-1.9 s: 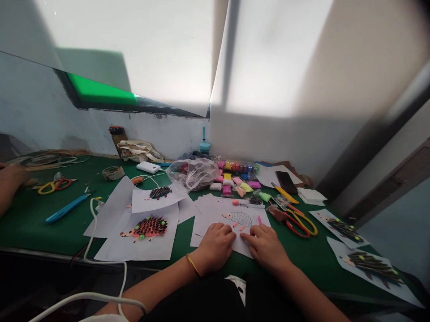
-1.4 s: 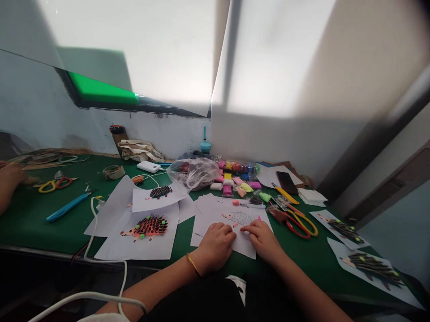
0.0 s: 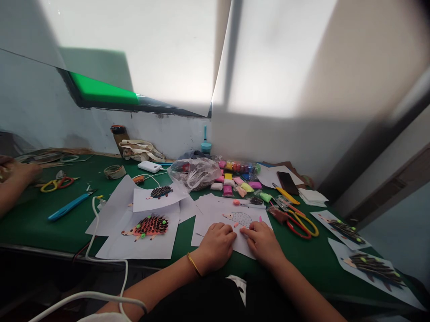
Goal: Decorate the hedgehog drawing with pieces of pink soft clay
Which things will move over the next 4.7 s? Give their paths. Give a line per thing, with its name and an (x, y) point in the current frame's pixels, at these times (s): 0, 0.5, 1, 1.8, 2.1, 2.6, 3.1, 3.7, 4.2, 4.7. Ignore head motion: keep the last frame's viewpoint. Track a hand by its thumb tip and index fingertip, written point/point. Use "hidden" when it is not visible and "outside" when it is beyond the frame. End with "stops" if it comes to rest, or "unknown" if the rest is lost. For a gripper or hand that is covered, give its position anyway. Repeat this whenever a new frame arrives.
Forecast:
right hand: (250, 236)/(240, 231) (250, 237)/(240, 231) (250, 236)/(240, 231) (249, 237)/(240, 232) (250, 237)/(240, 231) (251, 236)/(240, 230) (255, 233)/(244, 224) (255, 233)/(243, 225) (261, 228)/(257, 212) (262, 229)/(256, 212)

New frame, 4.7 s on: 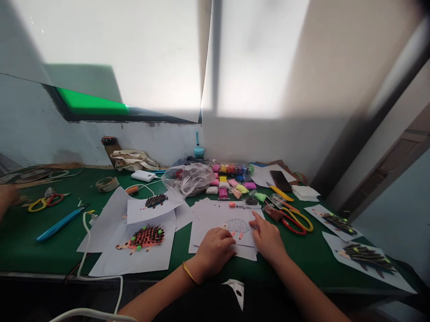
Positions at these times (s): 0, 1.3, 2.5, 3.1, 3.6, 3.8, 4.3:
small bag of brown clay: (273, 213) (266, 211) (234, 230) (237, 233) (238, 234) (238, 234) (236, 244)
left hand: (233, 252)/(236, 244) (230, 235)/(230, 222) (236, 229)/(230, 228) (234, 231)/(237, 227) (232, 227)/(233, 227) (234, 232)/(232, 228) (227, 237)/(228, 237)
right hand: (259, 230)/(252, 213) (265, 215)/(266, 200) (238, 236)/(232, 220) (232, 240)/(230, 221) (234, 240)/(229, 231) (234, 238)/(234, 236) (234, 258)/(229, 243)

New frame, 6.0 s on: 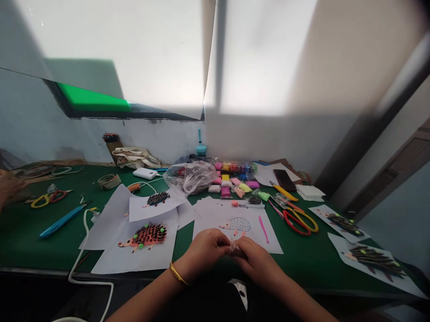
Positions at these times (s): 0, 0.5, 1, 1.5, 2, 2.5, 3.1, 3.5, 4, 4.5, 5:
small bag of brown clay: (234, 248) (236, 245) (237, 246) (241, 242) (240, 242) (235, 246) (233, 236) (232, 231) (229, 231) (227, 236) (229, 239)
left hand: (229, 249)/(232, 250) (231, 247)/(235, 247) (231, 246)/(238, 244) (233, 242)/(235, 241) (235, 246)/(235, 238) (233, 238)/(231, 242) (239, 247)/(237, 230) (236, 240)/(237, 224) (235, 238)/(236, 226) (236, 243)/(236, 232) (239, 246)/(238, 238)
right hand: (237, 257)/(235, 257) (238, 252)/(236, 255) (237, 251)/(233, 249) (237, 247)/(233, 237) (242, 244)/(238, 236) (244, 241)/(241, 237) (247, 236)/(244, 232) (244, 231)/(244, 230) (243, 235)/(237, 226) (241, 244)/(231, 236) (239, 248)/(229, 241)

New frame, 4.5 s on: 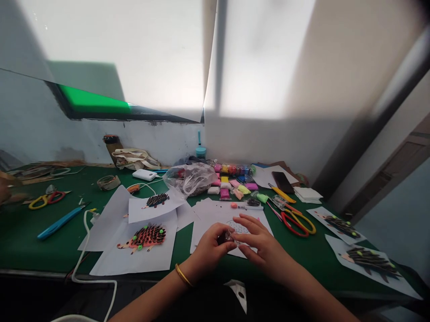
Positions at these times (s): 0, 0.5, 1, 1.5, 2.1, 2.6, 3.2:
small bag of brown clay: (226, 237) (228, 240) (232, 236) (230, 245) (237, 242) (273, 212) (268, 210)
left hand: (235, 244)/(234, 233) (238, 247)/(237, 239) (232, 238)/(234, 235) (232, 240)/(231, 242) (238, 231)/(240, 234) (220, 210)/(222, 207) (222, 219)/(224, 218)
right hand: (240, 245)/(230, 237) (238, 249)/(228, 242) (239, 245)/(232, 242) (235, 245)/(240, 251) (243, 233)/(242, 240) (279, 205)/(274, 206) (269, 209)/(263, 205)

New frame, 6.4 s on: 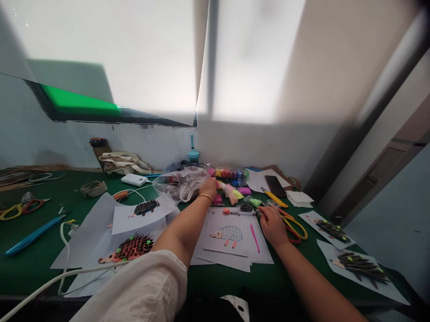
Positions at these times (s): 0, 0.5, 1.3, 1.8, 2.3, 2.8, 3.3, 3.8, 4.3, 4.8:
pink clay packet: (214, 187) (219, 195) (204, 211) (203, 212) stops
right hand: (263, 214)/(256, 208) (253, 221)/(245, 213) (248, 224)/(241, 218) (252, 222)/(244, 215) (248, 226)/(243, 217) (249, 225)/(243, 217) (250, 223)/(244, 218) (250, 224)/(244, 218) (250, 224)/(244, 219) (250, 229)/(243, 224)

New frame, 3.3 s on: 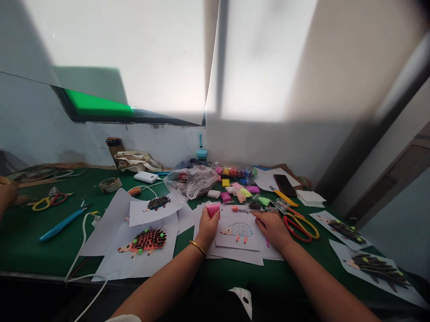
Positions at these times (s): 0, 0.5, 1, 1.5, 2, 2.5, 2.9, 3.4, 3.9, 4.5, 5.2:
pink clay packet: (214, 210) (214, 210) (215, 212) (214, 210) (214, 210) (216, 212) (227, 217) (237, 228) (238, 225) (235, 224) (239, 225)
left hand: (219, 209)/(216, 208) (219, 209)/(217, 208) (220, 210)/(217, 209) (220, 210)/(217, 208) (220, 210)/(217, 209) (220, 210)/(220, 209) (230, 218)/(231, 215) (232, 224)/(236, 223) (235, 228)/(233, 233) (242, 231)/(237, 239) (240, 227)/(237, 239)
right hand: (258, 220)/(252, 215) (259, 220)/(252, 215) (259, 221)/(252, 215) (259, 225)/(252, 221) (257, 225)/(252, 223) (257, 222)/(252, 219) (240, 226)/(237, 213) (242, 229)/(235, 218) (239, 233)/(241, 230) (238, 237)/(241, 240) (241, 232)/(245, 241)

